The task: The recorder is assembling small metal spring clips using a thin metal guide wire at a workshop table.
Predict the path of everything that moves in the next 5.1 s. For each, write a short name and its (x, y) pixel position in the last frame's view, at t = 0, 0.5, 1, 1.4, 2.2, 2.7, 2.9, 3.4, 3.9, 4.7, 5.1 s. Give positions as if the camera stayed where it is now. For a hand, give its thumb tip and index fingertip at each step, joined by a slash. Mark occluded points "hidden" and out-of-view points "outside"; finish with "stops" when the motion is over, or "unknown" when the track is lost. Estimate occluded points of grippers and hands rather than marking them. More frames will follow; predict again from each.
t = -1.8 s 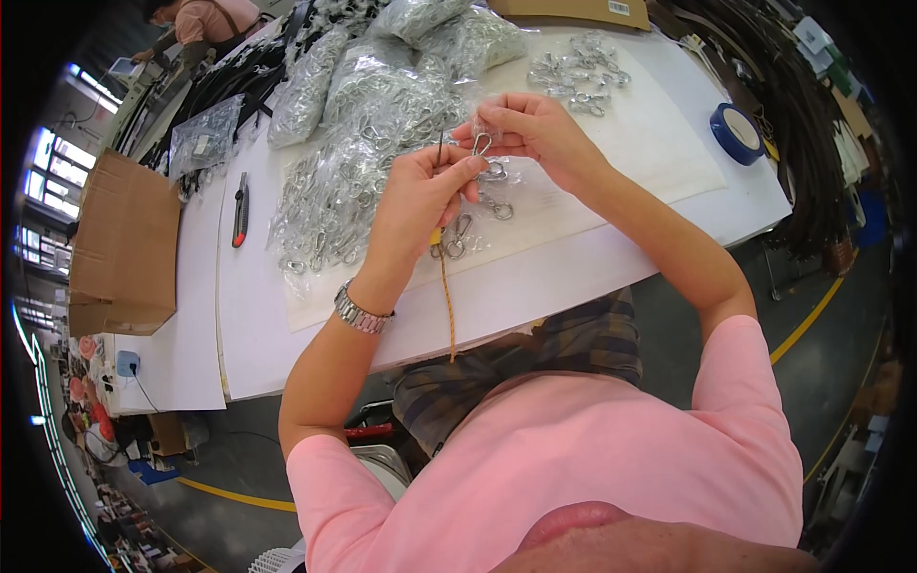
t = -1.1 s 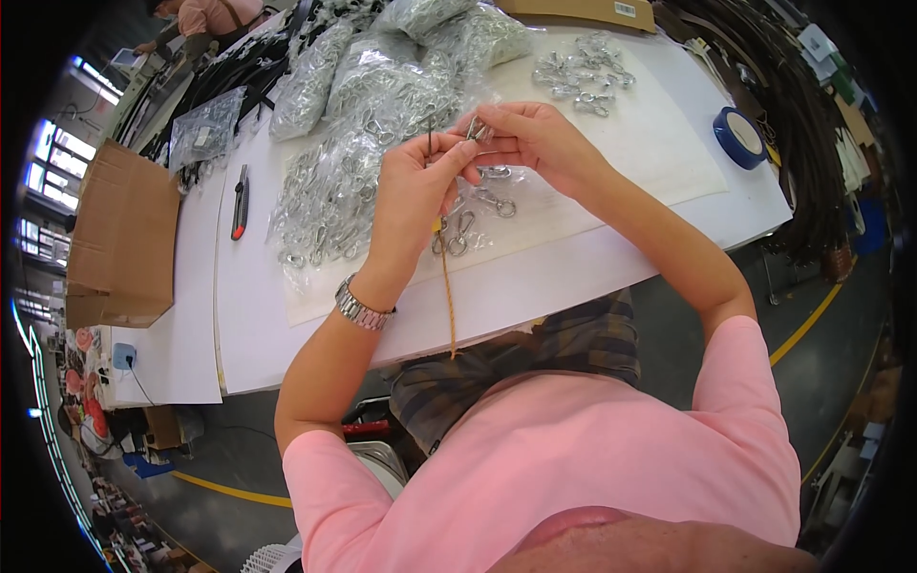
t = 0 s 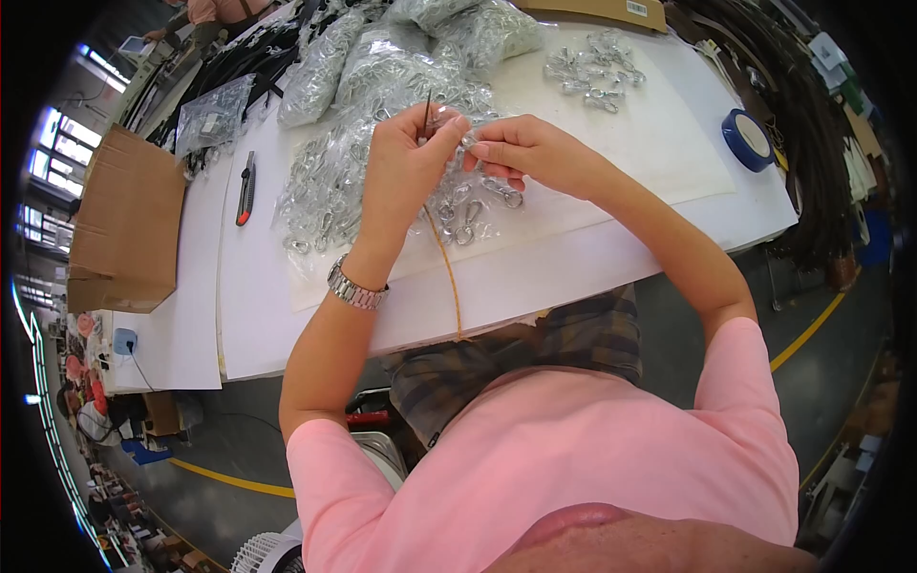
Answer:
thin metal awl with yellow handle and cord: (424, 158) (414, 165) (456, 170) (436, 171) (430, 183) (430, 158) (428, 167) (428, 160) (430, 156) (446, 180) (428, 172)
metal snap hook with clear plastic sleeve: (471, 146) (483, 129) (473, 132) (560, 72) hidden hidden hidden hidden hidden hidden hidden
metal snap hook with clear plastic sleeve: hidden hidden hidden hidden (480, 111) (482, 136) (483, 142) (484, 139) (511, 132) (488, 130) (470, 115)
left hand: (459, 117)/(464, 125) (436, 112)/(457, 109) (476, 133)/(493, 128) (463, 129)/(479, 126) (446, 106)/(461, 120) (471, 127)/(471, 138) (470, 133)/(465, 153) (463, 126)/(467, 136) (470, 119)/(469, 133) (488, 138)/(493, 139) (464, 123)/(471, 125)
right hand: (475, 145)/(471, 171) (490, 128)/(492, 131) (489, 137)/(483, 122) (556, 75)/(559, 59) (509, 94)/(505, 104) (495, 130)/(489, 136) (495, 146)/(491, 147) (491, 140)/(497, 159) (499, 121)/(492, 139) (502, 96)/(481, 114) (520, 76)/(497, 94)

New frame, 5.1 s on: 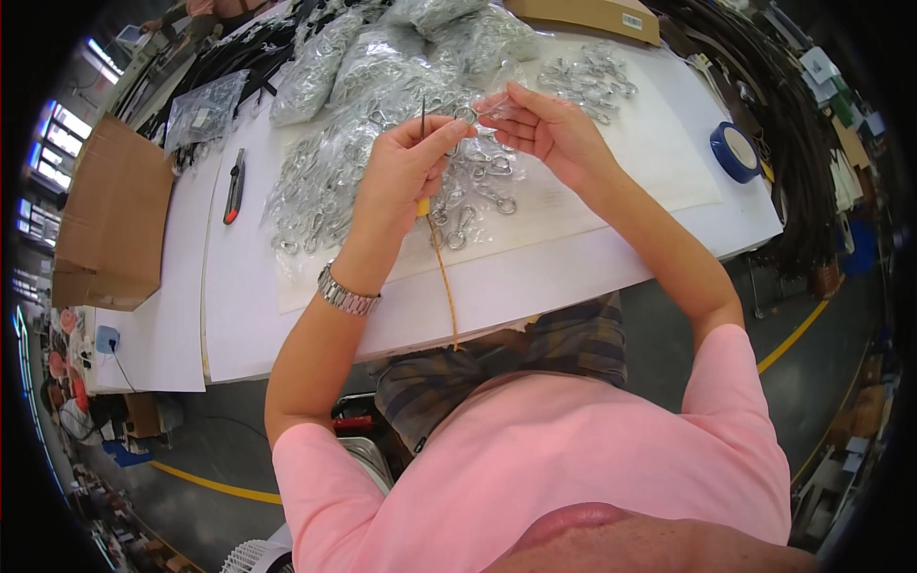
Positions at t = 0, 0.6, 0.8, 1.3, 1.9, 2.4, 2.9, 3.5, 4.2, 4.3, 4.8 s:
metal snap hook with clear plastic sleeve: (467, 119) (466, 125) (470, 125) (474, 115) (471, 141) (473, 137) (470, 137) (514, 99) hidden hidden hidden
metal snap hook with clear plastic sleeve: hidden hidden hidden hidden hidden hidden hidden (506, 137) (517, 132) (521, 119) (482, 149)
right hand: (518, 82)/(495, 99) (513, 86)/(485, 102) (515, 84)/(486, 94) (488, 114)/(466, 121) (475, 134)/(461, 165) (490, 135)/(472, 155) (483, 137)/(480, 155) (528, 97)/(529, 98) (523, 131)/(539, 127) (528, 114)/(539, 116) (484, 142)/(489, 146)

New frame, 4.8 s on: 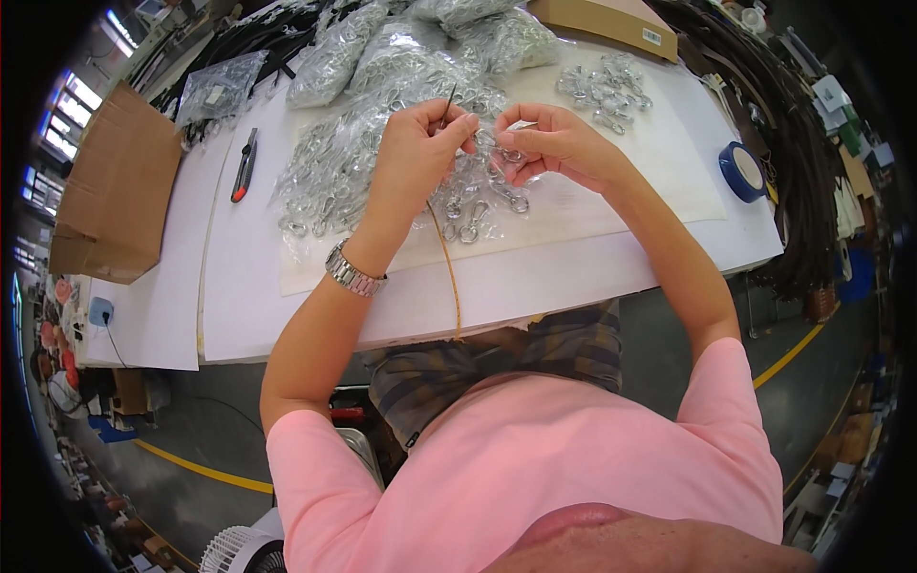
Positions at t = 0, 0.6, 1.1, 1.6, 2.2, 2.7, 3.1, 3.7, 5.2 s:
thin metal awl with yellow handle and cord: (436, 150) (435, 150) (458, 181) (463, 179) (463, 182) (443, 173) (438, 164) (438, 153) (440, 163)
metal snap hook with clear plastic sleeve: (504, 148) (507, 123) (514, 136) (525, 120) (503, 129) (489, 118) (486, 120) (492, 114) (490, 145)
left hand: (483, 121)/(479, 137) (481, 114)/(473, 133) (507, 139)/(505, 147) (507, 140)/(519, 154) (508, 133)/(520, 148) (487, 122)/(497, 131) (482, 113)/(493, 117) (480, 116)/(489, 108) (491, 133)/(486, 141)
right hand: (504, 141)/(508, 145) (511, 122)/(509, 119) (520, 110)/(514, 122) (528, 87)/(509, 98) (524, 99)/(500, 114) (537, 89)/(507, 105) (538, 88)/(509, 103) (537, 90)/(507, 101) (495, 144)/(489, 165)

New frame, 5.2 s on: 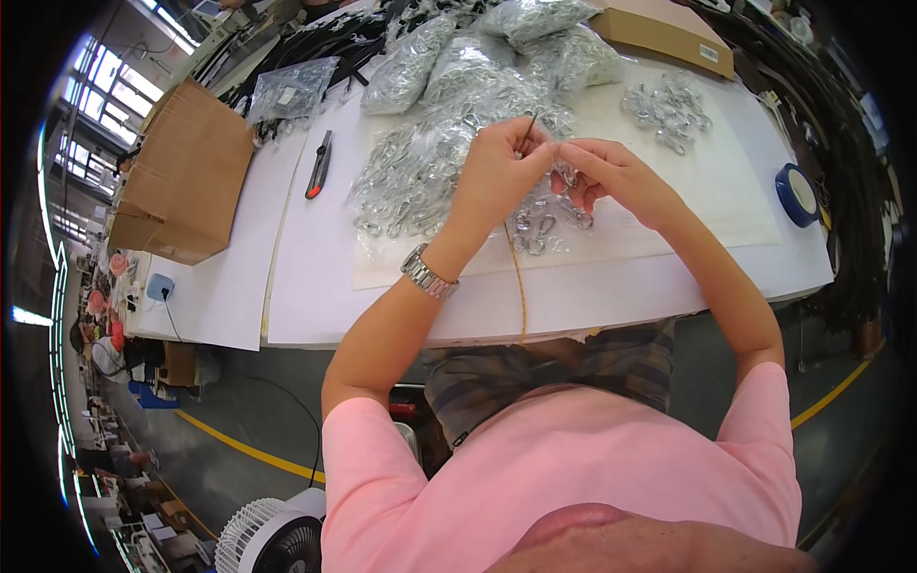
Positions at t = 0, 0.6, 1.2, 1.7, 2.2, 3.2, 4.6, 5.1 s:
thin metal awl with yellow handle and cord: (513, 169) (506, 163) (519, 175) (512, 161) (516, 165) (503, 157) (514, 163) (527, 185)
metal snap hook with clear plastic sleeve: (560, 155) (552, 136) (563, 137) hidden hidden hidden hidden hidden
metal snap hook with clear plastic sleeve: hidden hidden hidden (577, 172) (569, 172) (553, 153) (574, 137) (573, 141)
left hand: (561, 143)/(557, 151) (536, 129)/(551, 127) (558, 148)/(571, 130) (542, 128)/(552, 126) (553, 134)/(559, 142) (546, 133)/(542, 136) (565, 137)/(567, 145) (579, 148)/(582, 146)
right hand: (565, 155)/(559, 174) (569, 144)/(563, 171) (574, 140)/(568, 160) (636, 86)/(620, 93) (577, 165)/(588, 157) (565, 147)/(561, 153) (589, 121)/(586, 121) (581, 132)/(589, 145)

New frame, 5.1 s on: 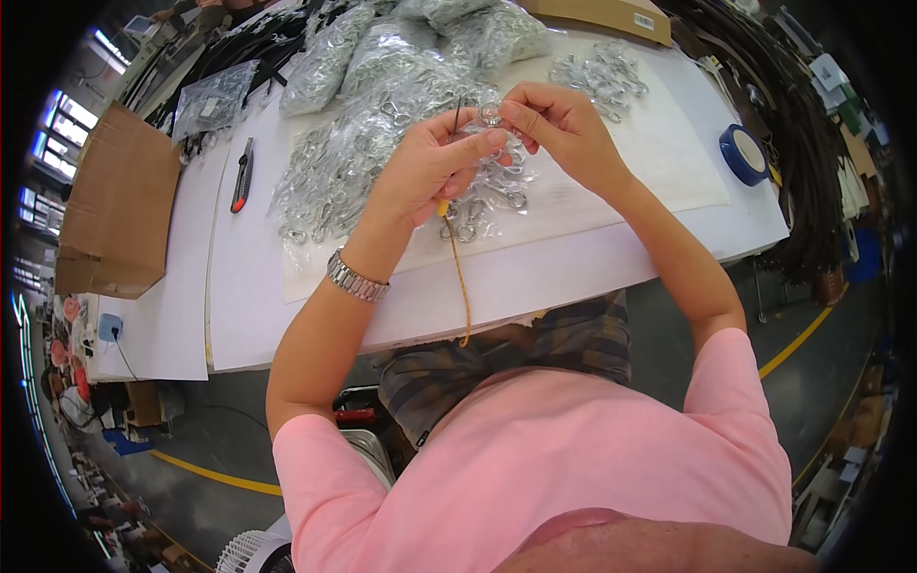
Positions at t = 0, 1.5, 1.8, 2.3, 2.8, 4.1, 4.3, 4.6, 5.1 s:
thin metal awl with yellow handle and cord: (449, 176) (433, 160) (423, 157) (421, 149) (450, 162) (411, 150) (415, 158) (432, 169) (438, 172)
metal snap hook with clear plastic sleeve: (491, 125) (480, 111) (465, 105) (472, 108) (483, 108) (475, 140) (471, 126) (487, 123) (485, 116)
left hand: (501, 131)/(504, 128) (481, 121)/(484, 123) (464, 108)/(472, 114) (464, 104)/(468, 101) (486, 123)/(474, 103) (435, 102)/(445, 102) (441, 110)/(455, 111) (477, 134)/(497, 113) (472, 120)/(477, 99)
right hand: (502, 113)/(512, 127) (525, 81)/(496, 94) (530, 78)/(501, 94) (526, 83)/(497, 93) (507, 106)/(478, 102) (486, 145)/(483, 153) (489, 135)/(484, 155) (494, 125)/(488, 144) (491, 125)/(482, 139)

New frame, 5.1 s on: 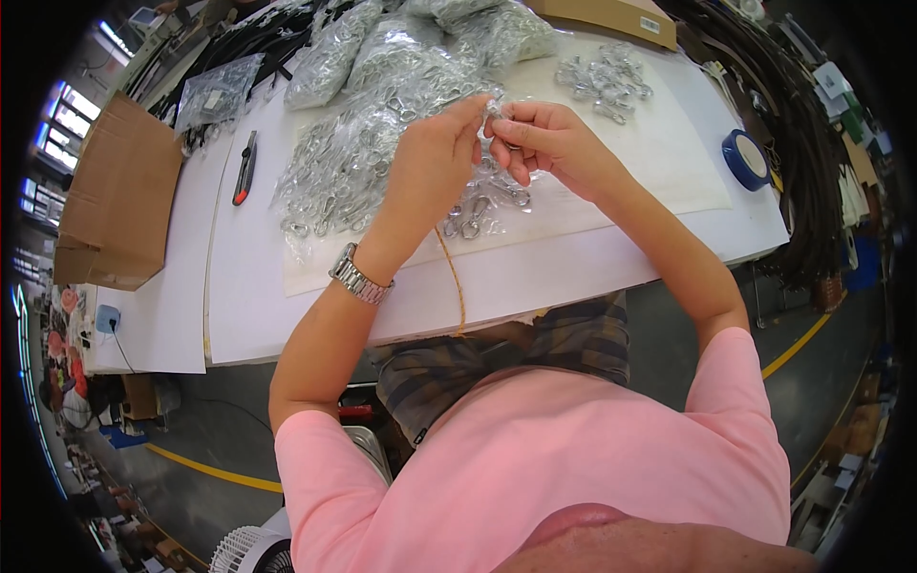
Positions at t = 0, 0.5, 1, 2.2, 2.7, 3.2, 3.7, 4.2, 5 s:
thin metal awl with yellow handle and cord: (444, 169) (445, 151) (448, 151) (453, 158) (453, 158) (443, 157) (439, 155) (429, 160) (439, 149)
metal snap hook with clear plastic sleeve: hidden (521, 142) (520, 128) (525, 153) (518, 116) (480, 115) (475, 114) (477, 120) (489, 123)
left hand: (480, 118)/(485, 97) (485, 118)/(491, 121) (486, 120)/(492, 125) (492, 132)/(496, 138) (492, 131)/(496, 140) (474, 105)/(488, 115) (478, 105)/(488, 117) (479, 111)/(487, 121) (494, 122)/(498, 132)
right hand: (499, 124)/(489, 138) (523, 142)/(533, 124) (532, 130)/(539, 119) (551, 163)/(559, 156) (542, 131)/(553, 132) (511, 104)/(518, 108) (540, 101)/(547, 98) (510, 125)/(511, 114) (516, 111)/(506, 102)

